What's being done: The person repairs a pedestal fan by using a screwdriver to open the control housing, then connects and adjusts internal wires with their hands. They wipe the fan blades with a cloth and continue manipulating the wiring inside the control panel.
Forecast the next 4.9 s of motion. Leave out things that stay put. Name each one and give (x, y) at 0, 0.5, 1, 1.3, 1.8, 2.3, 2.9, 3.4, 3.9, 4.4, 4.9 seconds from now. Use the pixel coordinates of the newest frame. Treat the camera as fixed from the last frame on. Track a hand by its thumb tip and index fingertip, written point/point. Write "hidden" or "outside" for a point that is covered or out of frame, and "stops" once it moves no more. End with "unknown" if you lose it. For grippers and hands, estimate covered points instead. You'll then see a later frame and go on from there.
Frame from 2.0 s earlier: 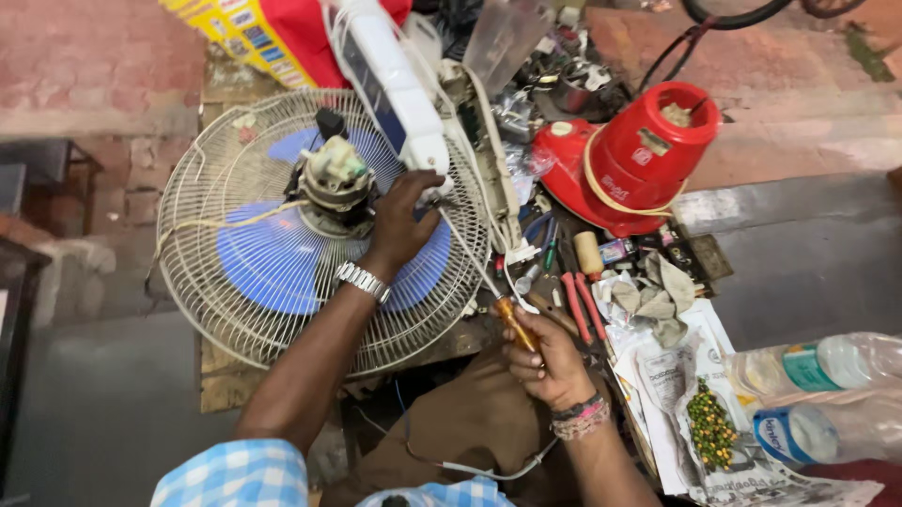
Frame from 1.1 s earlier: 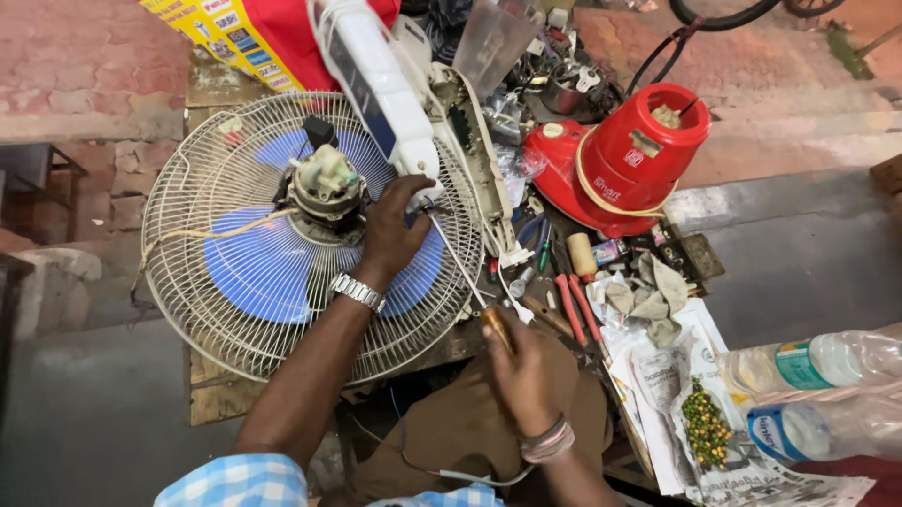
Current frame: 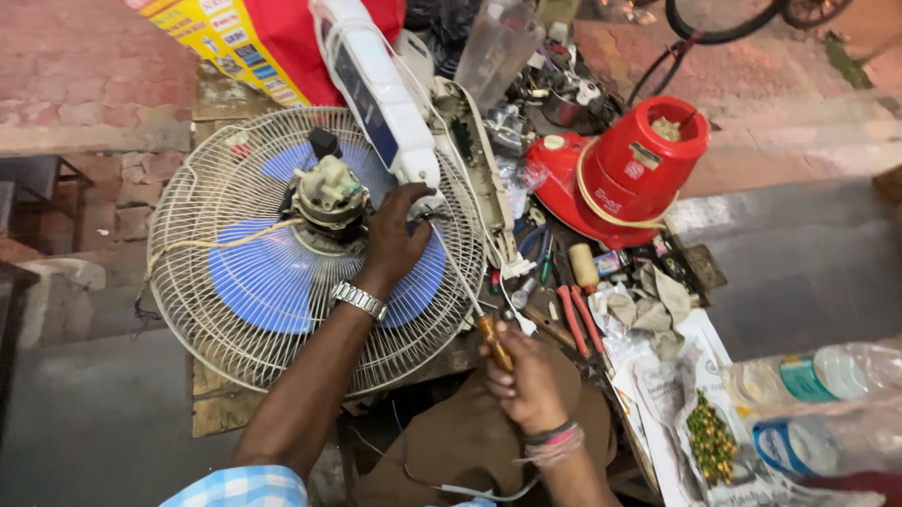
orange-handled screwdriver: (479, 313) (478, 313) (470, 317) (486, 319) (482, 319) (484, 320) (484, 320) (481, 318) (472, 320) (475, 319) (551, 312)
white and blue fan control housing: (375, 96) (380, 103) (377, 99) (373, 103) (371, 105) (368, 104) (374, 105) (369, 107) (371, 106) (374, 105) (377, 115)
left hand: (427, 222)/(427, 189) (426, 225)/(425, 194) (422, 222)/(423, 189) (426, 227)/(425, 193) (423, 232)/(421, 196) (423, 233)/(423, 194) (424, 234)/(420, 193) (419, 233)/(414, 186) (413, 231)/(415, 193) (414, 233)/(412, 194) (430, 244)/(419, 201)
right hand: (500, 330)/(499, 325) (493, 338)/(489, 326) (483, 338)/(481, 324) (497, 348)/(501, 329) (489, 354)/(504, 335) (494, 350)/(501, 335) (495, 349)/(503, 330) (493, 343)/(491, 327) (487, 340)/(481, 325) (493, 336)/(487, 329) (550, 339)/(559, 328)

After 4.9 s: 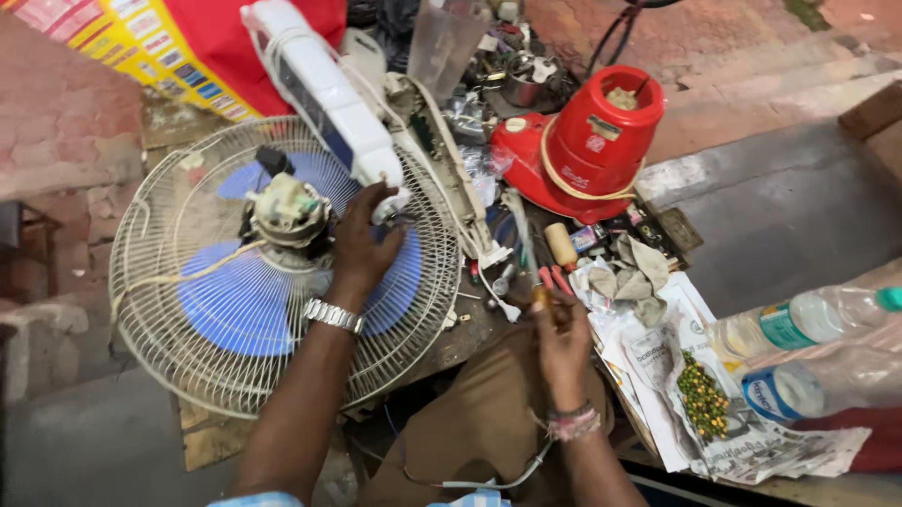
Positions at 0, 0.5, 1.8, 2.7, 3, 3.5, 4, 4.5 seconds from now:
orange-handled screwdriver: (534, 279) (517, 254) hidden (583, 316) stops
white and blue fan control housing: (327, 101) (316, 99) (562, 390) (529, 389) (532, 419) (567, 464) (569, 455) (574, 447)
left hand: (402, 227)/(384, 184) (388, 228)/(379, 175) (312, 264)/(406, 148) (488, 312)/(474, 284) (518, 324)/(492, 276) (545, 374)/(509, 302) (549, 378)/(519, 303) (528, 358)/(521, 336)
right hand: (535, 305)/(543, 293) (518, 287)/(528, 263) (566, 433)/(667, 355) (565, 465)/(512, 424) (570, 429)/(554, 372) (546, 310)/(528, 287) (540, 269)/(530, 262) (544, 295)/(537, 280)

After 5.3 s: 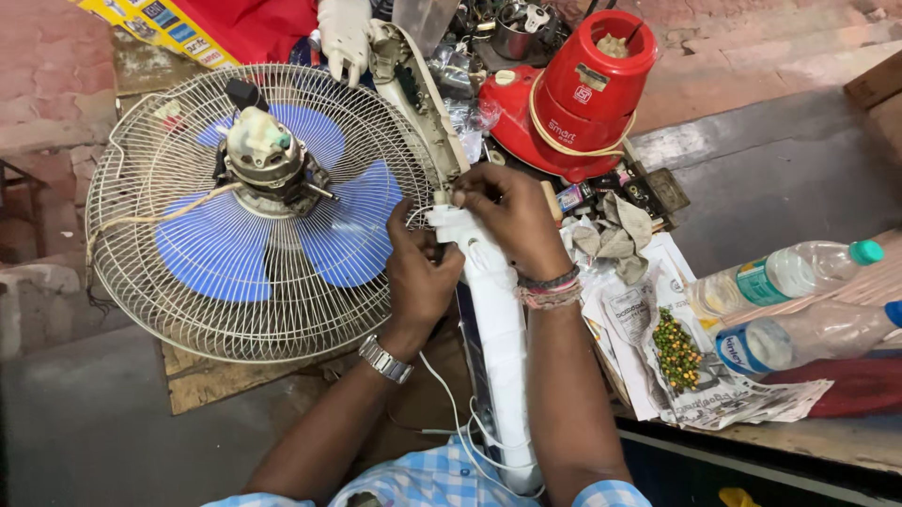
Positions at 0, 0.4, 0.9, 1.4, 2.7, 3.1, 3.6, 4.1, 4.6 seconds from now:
white and blue fan control housing: (496, 345) (494, 348) (490, 338) (493, 338) (466, 327) stops
grey cloth rag: (617, 235) (617, 235) (617, 235) (617, 235) (600, 226) (413, 201) (555, 232) (480, 220) (331, 245)
left hand: (454, 247)/(405, 201) (442, 248)/(407, 213) (443, 250)/(418, 217) (431, 261)/(420, 241) (333, 243)/(341, 215) (397, 258)/(408, 252) (371, 285)/(444, 234) (370, 267)/(457, 246) (282, 239)/(288, 234)
right hand: (462, 198)/(464, 189) (463, 194)/(462, 186) (466, 187)/(462, 181) (508, 214)/(508, 206) (609, 239)/(620, 232) (435, 264)/(440, 205) (562, 203)/(539, 180) (506, 193)/(507, 176) (486, 249)/(486, 234)

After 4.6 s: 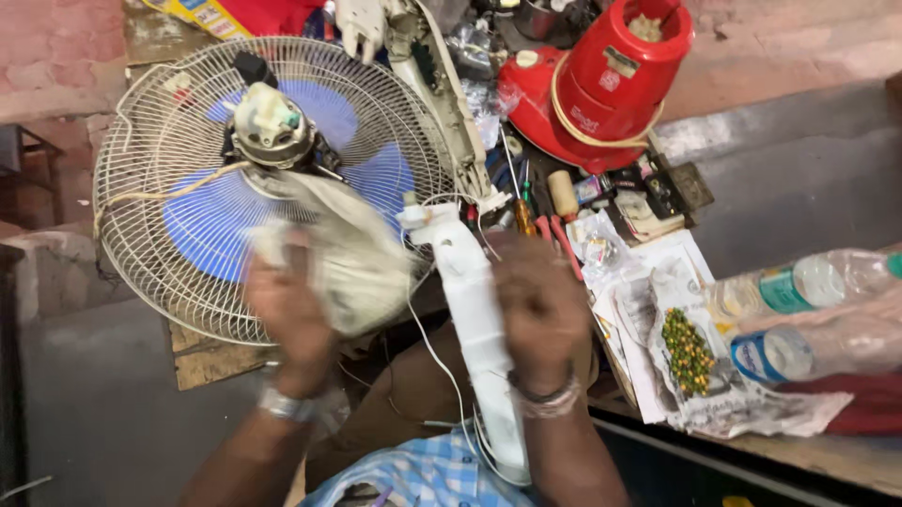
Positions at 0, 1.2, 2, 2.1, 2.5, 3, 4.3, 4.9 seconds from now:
white and blue fan control housing: (476, 338) (476, 338) (476, 338) (476, 338) (476, 338) (476, 338) (449, 247) (459, 263)
grey cloth rag: (345, 253) (437, 246) (487, 388) (467, 354) (316, 257) (300, 210) (323, 210) (323, 210)
small green screwdriver: (526, 187) (526, 187) (526, 187) (526, 187) (526, 187) (526, 187) hidden (502, 194)
left hand: (297, 245)/(303, 239) (446, 305)/(445, 252) (453, 414)/(490, 392) (445, 385)/(472, 357) (332, 273)/(311, 267) (407, 250)/(391, 225) (454, 204)/(460, 191) (458, 218)/(463, 181)
right hand: (506, 266)/(506, 251) (538, 244)/(564, 215) (617, 237)/(650, 217) (628, 238)/(654, 220) (608, 231)/(628, 214) (545, 224)/(558, 212) (508, 161)/(526, 156) (508, 195)/(514, 183)

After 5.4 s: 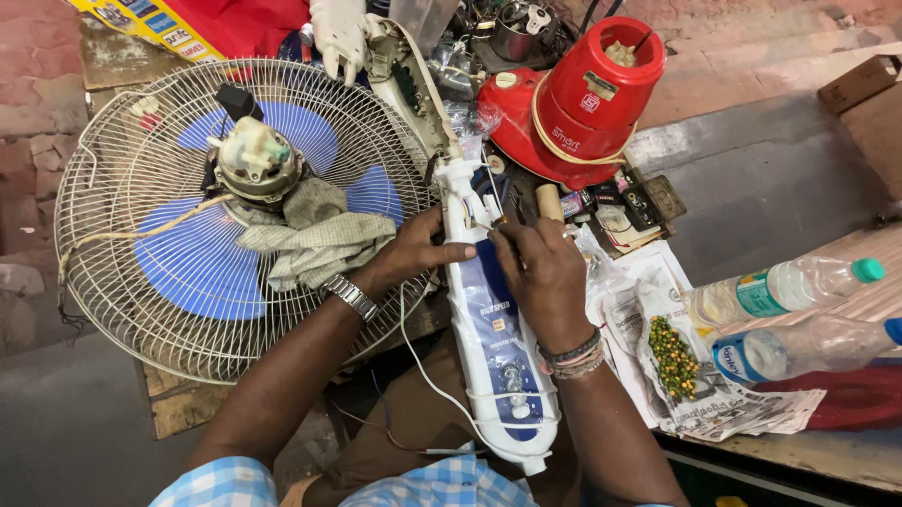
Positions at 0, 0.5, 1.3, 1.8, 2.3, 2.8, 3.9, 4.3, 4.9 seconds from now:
white and blue fan control housing: (495, 317) (491, 325) (501, 322) (501, 330) (522, 353) (547, 371) (509, 369) (508, 377) (505, 383)
small green screwdriver: (496, 231) (506, 221) (504, 228) (519, 234) (507, 282) (552, 337) (561, 265) (559, 270) (543, 288)
left hand: (473, 255)/(472, 214) (468, 264)/(481, 236) (476, 260)/(486, 230) (473, 264)/(488, 235) (490, 284)/(474, 222) (522, 287)/(508, 252) (477, 333)/(476, 327) (498, 390)/(453, 322) (518, 357)/(473, 300)
right hand: (496, 235)/(506, 226) (517, 212)/(512, 215) (509, 231)/(517, 225) (528, 221)/(521, 232) (526, 276)/(515, 276) (565, 332)/(543, 330) (580, 271)/(573, 267) (581, 275)/(574, 275) (564, 296)/(557, 288)

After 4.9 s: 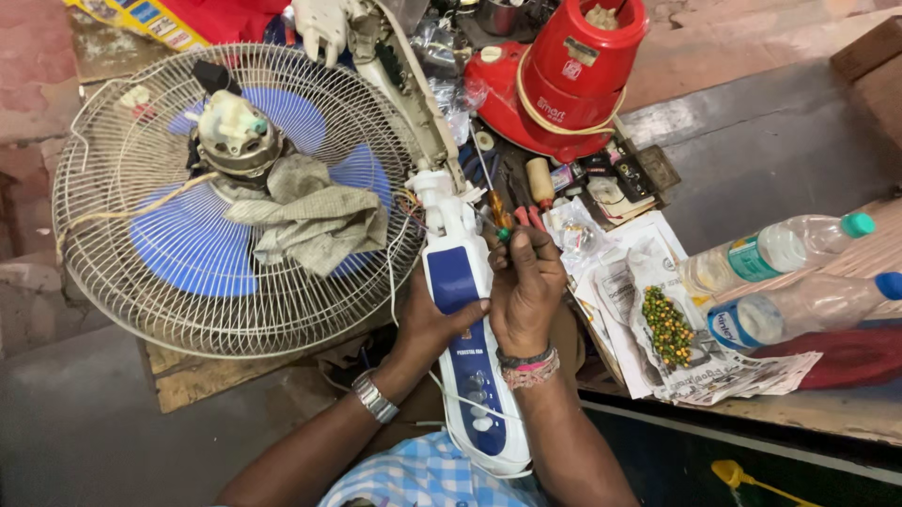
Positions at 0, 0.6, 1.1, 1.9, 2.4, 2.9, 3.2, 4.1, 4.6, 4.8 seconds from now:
white and blue fan control housing: (469, 327) (447, 326) (449, 322) (510, 306) (475, 300) stops
grey cloth rag: (310, 217) (310, 217) (310, 217) (333, 198) (478, 288) (560, 259) (585, 192) (505, 184) stops
small green screwdriver: (503, 232) (547, 225) (502, 191) (496, 166) (496, 166) (496, 166) (496, 166) hidden hidden hidden
cream motor cable: (134, 213) (134, 213) (134, 213) (134, 213) (134, 213) (134, 213) (134, 213) (176, 217) (337, 202) (324, 197)
left hand: (484, 304)/(443, 253) (427, 290)/(431, 254) (389, 287)/(437, 269) (329, 228)/(333, 194) (481, 327)/(489, 299) (430, 296)/(425, 272) (384, 292)/(379, 280) (147, 262)/(137, 232) (283, 194)/(281, 172) (265, 187)/(254, 159)
right hand: (524, 239)/(518, 233) (559, 232)/(553, 230) (498, 227)/(506, 203) (530, 293)/(507, 262) (475, 316)/(468, 278) (551, 267)/(569, 243) (580, 208)/(597, 169) (528, 217)/(533, 196) (399, 288)/(388, 244) (439, 257)/(425, 235)

